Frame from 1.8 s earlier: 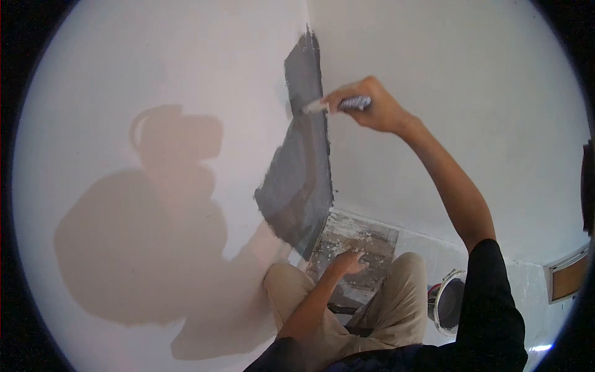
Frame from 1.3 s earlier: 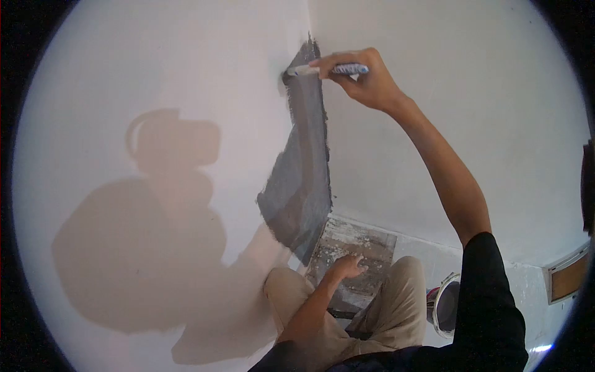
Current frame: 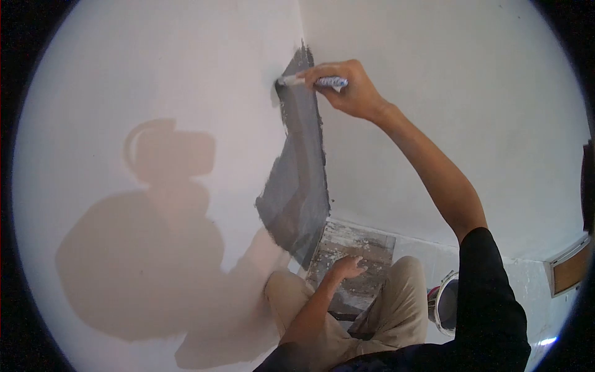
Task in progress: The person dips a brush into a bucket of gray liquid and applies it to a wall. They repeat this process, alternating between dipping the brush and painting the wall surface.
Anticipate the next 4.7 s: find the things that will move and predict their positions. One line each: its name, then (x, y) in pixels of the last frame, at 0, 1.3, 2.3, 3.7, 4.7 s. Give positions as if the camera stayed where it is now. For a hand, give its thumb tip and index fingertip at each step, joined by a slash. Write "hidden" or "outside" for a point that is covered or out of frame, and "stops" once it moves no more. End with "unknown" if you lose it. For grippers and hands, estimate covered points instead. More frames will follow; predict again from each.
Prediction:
paintbrush with blue-and-white patterned handle: (310, 82) (310, 68) (309, 113) (312, 87) (321, 117)
right hand: (317, 85)/(312, 84) (313, 62)/(315, 61) (310, 108)/(312, 109) (313, 88)/(316, 86) (324, 113)/(323, 113)

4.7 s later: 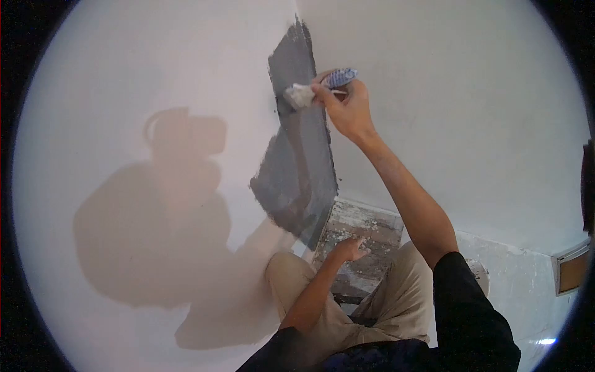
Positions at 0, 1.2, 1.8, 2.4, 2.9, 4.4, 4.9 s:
paintbrush with blue-and-white patterned handle: (314, 91) (305, 105) (298, 103) (298, 85) (301, 76) (289, 31) (288, 33)
right hand: (318, 87)/(317, 87) (307, 101)/(307, 102) (301, 99)/(301, 99) (297, 80)/(300, 78) (304, 66)/(303, 66) (290, 21)/(292, 20) (287, 24)/(289, 24)

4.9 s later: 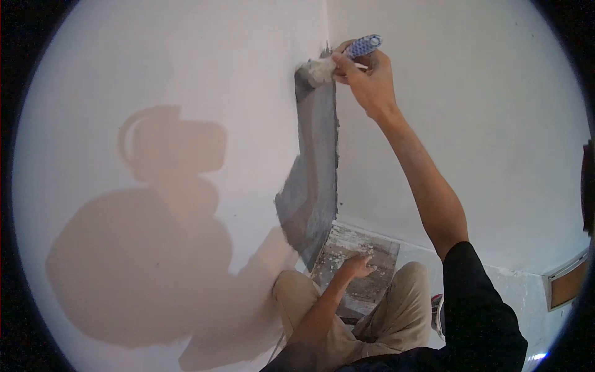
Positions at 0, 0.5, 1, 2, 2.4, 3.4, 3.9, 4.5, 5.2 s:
paintbrush with blue-and-white patterned handle: (336, 63) (347, 67) (351, 70) (358, 94) (372, 86) (341, 57) (337, 60) (340, 40) (337, 69)
right hand: (338, 55)/(337, 55) (358, 57)/(357, 57) (366, 65)/(364, 66) (357, 100)/(359, 96) (376, 85)/(376, 83) (347, 59)/(341, 58) (345, 67)/(339, 65) (342, 40)/(338, 35) (340, 67)/(339, 65)

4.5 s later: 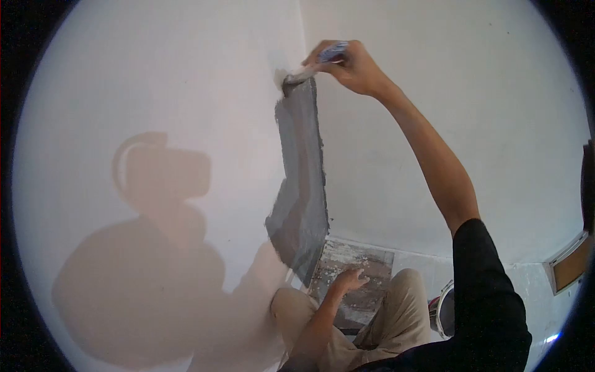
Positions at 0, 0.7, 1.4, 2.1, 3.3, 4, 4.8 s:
paintbrush with blue-and-white patterned handle: (314, 68) (312, 98) (459, 218) (479, 309) (470, 312) (479, 264) (335, 91)
left hand: (368, 281)/(361, 270) (368, 280)/(360, 271) (364, 284)/(358, 280) (445, 342)/(447, 327) (446, 341)/(446, 330) (361, 279)/(359, 268) (368, 279)/(362, 268)
right hand: (316, 67)/(312, 63) (314, 96)/(313, 94) (473, 217)/(471, 215) (479, 311)/(478, 309) (472, 312)/(471, 311) (480, 275)/(483, 268) (335, 87)/(333, 87)

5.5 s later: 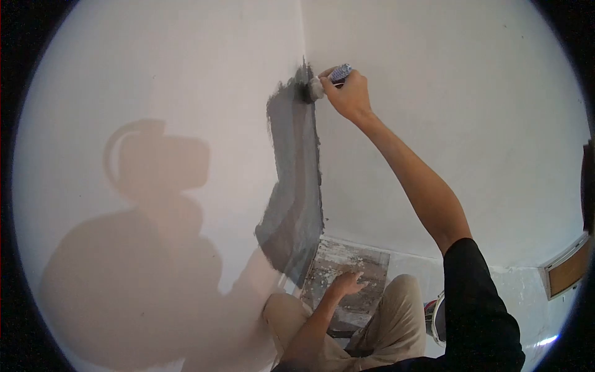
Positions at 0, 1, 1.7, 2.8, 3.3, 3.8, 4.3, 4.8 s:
paintbrush with blue-and-white patterned handle: (325, 84) (335, 73) (339, 62) (345, 69) (338, 76) (331, 97) (331, 60) (332, 71)
right hand: (325, 77)/(325, 77) (335, 69)/(334, 68) (346, 53)/(344, 56) (354, 63)/(351, 64) (349, 70)/(347, 72) (331, 93)/(330, 93) (332, 60)/(330, 60) (331, 70)/(330, 70)

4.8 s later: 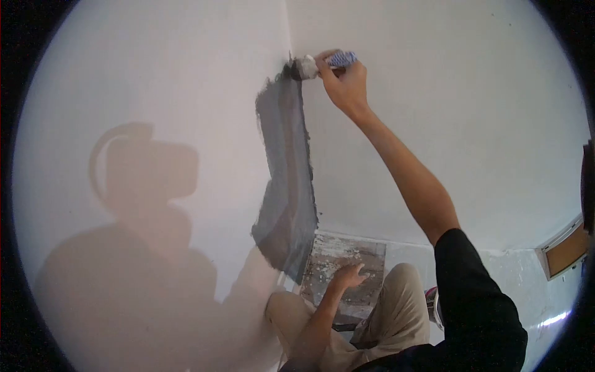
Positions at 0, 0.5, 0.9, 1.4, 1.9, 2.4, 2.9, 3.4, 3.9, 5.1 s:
paintbrush with blue-and-white patterned handle: (320, 64) (308, 75) (333, 108) (334, 103) (328, 68) (304, 105) (319, 150) (332, 67) (468, 285) (450, 299)
left hand: (369, 275)/(361, 263) (366, 275)/(359, 264) (368, 275)/(360, 264) (364, 277)/(357, 265) (365, 277)/(358, 265) (359, 281)/(351, 271) (359, 285)/(351, 274) (348, 294)/(340, 282) (418, 303)/(416, 295) (449, 310)/(440, 307)
right hand: (319, 63)/(318, 63) (307, 70)/(310, 70) (340, 100)/(338, 99) (347, 94)/(345, 95) (341, 57)/(341, 59) (308, 92)/(311, 95) (324, 139)/(329, 141) (342, 58)/(343, 61) (471, 286)/(471, 281) (448, 305)/(449, 300)

